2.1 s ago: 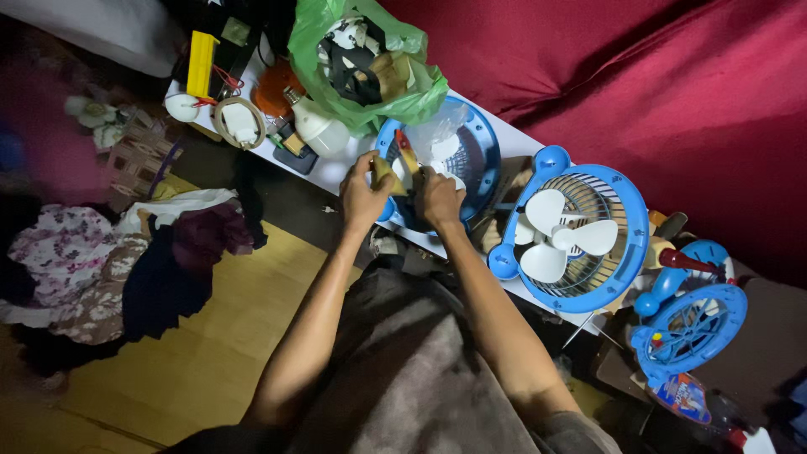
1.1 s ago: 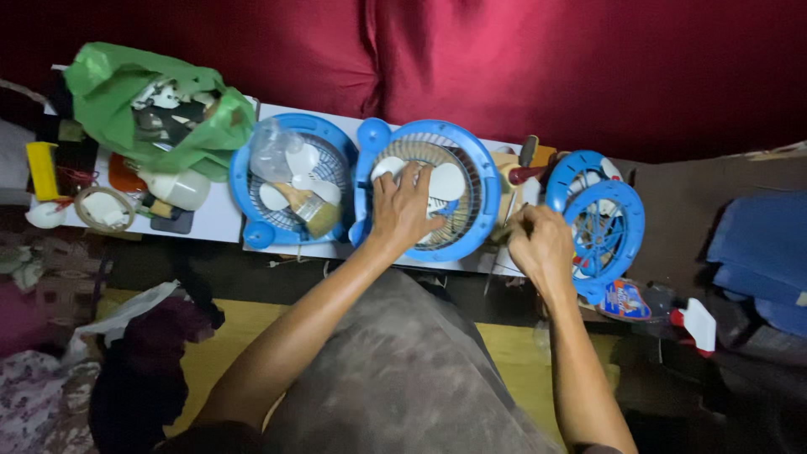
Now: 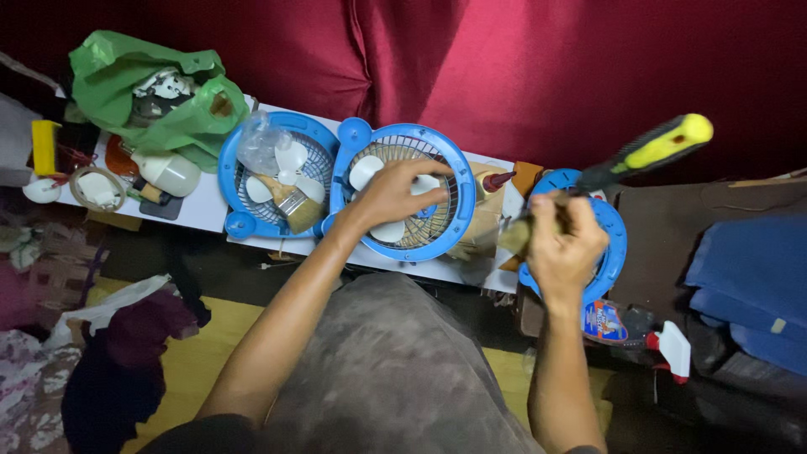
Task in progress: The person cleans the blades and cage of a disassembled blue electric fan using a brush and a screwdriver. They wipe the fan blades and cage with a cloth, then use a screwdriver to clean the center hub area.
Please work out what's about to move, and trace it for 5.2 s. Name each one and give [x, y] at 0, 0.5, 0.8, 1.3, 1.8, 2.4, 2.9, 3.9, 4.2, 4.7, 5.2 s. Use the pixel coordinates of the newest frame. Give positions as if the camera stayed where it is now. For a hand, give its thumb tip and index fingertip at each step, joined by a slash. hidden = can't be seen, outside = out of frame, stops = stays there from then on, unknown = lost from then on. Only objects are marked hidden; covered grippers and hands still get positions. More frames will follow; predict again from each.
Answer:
yellow sponge cloth: [514, 236] [449, 229] [446, 230] [486, 242] [487, 240] [485, 239] [484, 238] [494, 229] [495, 229] [505, 233] [503, 232]
black and yellow screwdriver: [599, 177] [490, 200] [484, 197] [498, 207] [494, 208] [492, 206] [489, 207] [487, 199] [481, 196] [491, 197] [489, 195]
left hand: [442, 196]/[448, 170] [433, 187]/[446, 167] [465, 201]/[483, 178] [441, 213]/[448, 179] [404, 221]/[417, 179] [404, 220]/[417, 180] stops
right hand: [539, 196]/[545, 202] [461, 202]/[465, 200] [458, 204]/[465, 196] [497, 203]/[521, 183] [499, 204]/[523, 188] [498, 202]/[521, 188] [490, 207]/[519, 187] [505, 211]/[547, 190] [514, 202]/[541, 185] [521, 204]/[551, 189] [524, 204]/[546, 189]

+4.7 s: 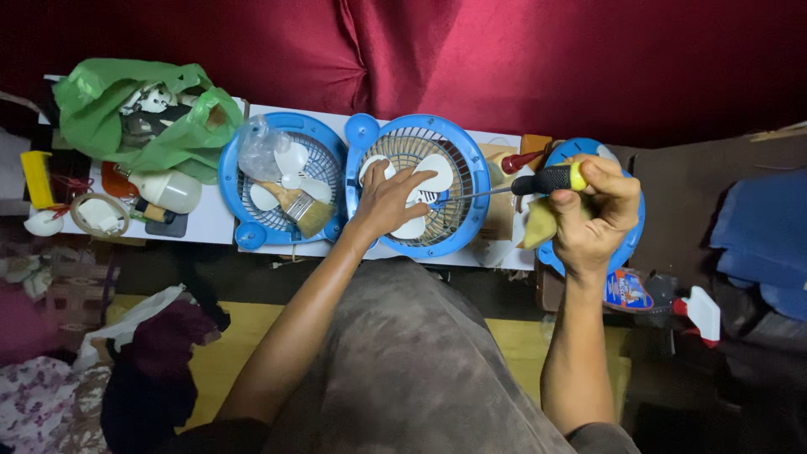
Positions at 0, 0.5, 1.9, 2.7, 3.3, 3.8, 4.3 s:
right hand: [556, 192]/[587, 174] [560, 191]/[582, 174] [570, 199]/[589, 182] [573, 202]/[581, 184] [575, 201]/[586, 182] [573, 198]/[582, 175] [585, 195]/[592, 168]

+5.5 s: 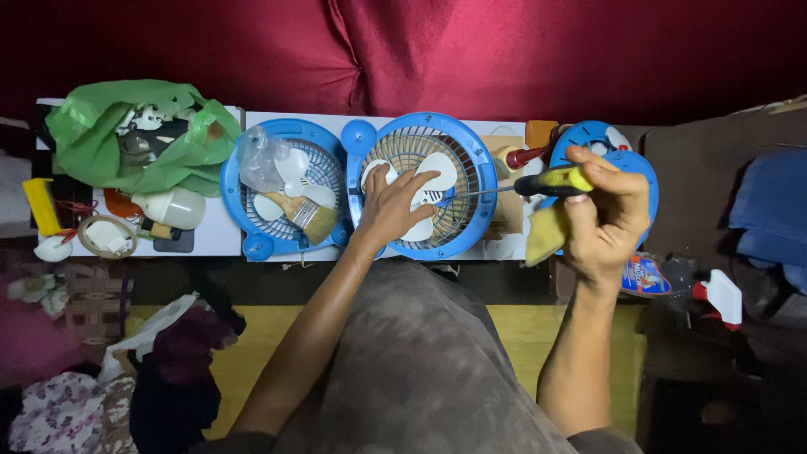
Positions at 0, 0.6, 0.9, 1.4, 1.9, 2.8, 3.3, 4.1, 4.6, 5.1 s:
yellow sponge cloth: [546, 235] [541, 245] [547, 231] [552, 234] [552, 248] [556, 245] [558, 232] [607, 255] stops
black and yellow screwdriver: [522, 187] [512, 188] [520, 190] [527, 191] [525, 197] [534, 196] [530, 201] [609, 216] stops
white three-blade fan propeller: [410, 192] [410, 192] [410, 192] [410, 192] [410, 192] [410, 192] [410, 192] [420, 204] [417, 195] [425, 200]
left hand: [434, 210]/[438, 171] [434, 212]/[436, 173] [434, 211]/[436, 173] [434, 211]/[436, 173] [422, 215]/[422, 170] [401, 212]/[400, 175] [401, 207]/[399, 176] [412, 212]/[434, 187] [415, 210]/[430, 186] [435, 210]/[428, 183]
right hand: [576, 189]/[592, 173] [563, 196]/[559, 179] [557, 195]/[578, 169] [563, 198]/[600, 177] [568, 214]/[577, 184] [567, 207]/[584, 181] [547, 211]/[593, 181] [653, 228]/[680, 200] [650, 235]/[671, 200] [650, 236]/[667, 199]

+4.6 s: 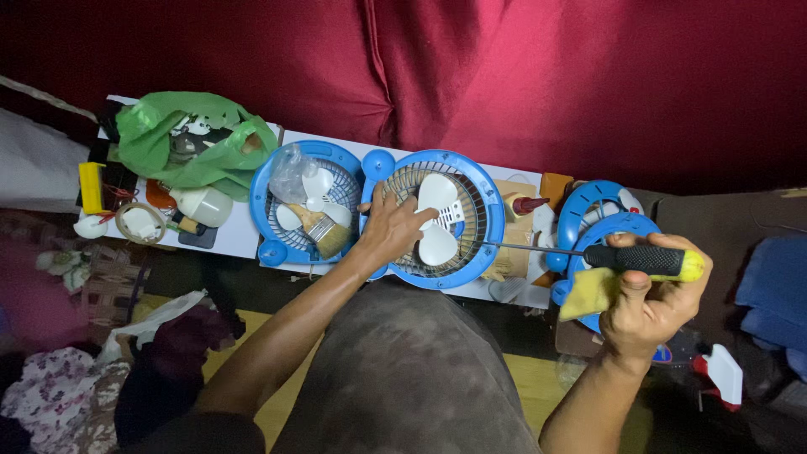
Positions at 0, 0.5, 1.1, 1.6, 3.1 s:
yellow sponge cloth: [589, 293] [589, 291] [595, 291] [592, 289] [607, 298]
black and yellow screwdriver: [591, 255] [590, 255] [600, 254] [597, 251] [612, 261]
white three-blade fan propeller: [421, 219] [427, 224] [434, 230] [432, 229] [432, 224]
left hand: [419, 235]/[436, 214] [438, 237]/[434, 211] [437, 242]/[438, 216] [423, 246]/[409, 220] [435, 235]/[434, 211]
right hand: [627, 274]/[652, 246] [627, 276]/[648, 246] [644, 277]/[669, 246] [649, 283]/[675, 247] [670, 289]/[690, 259]

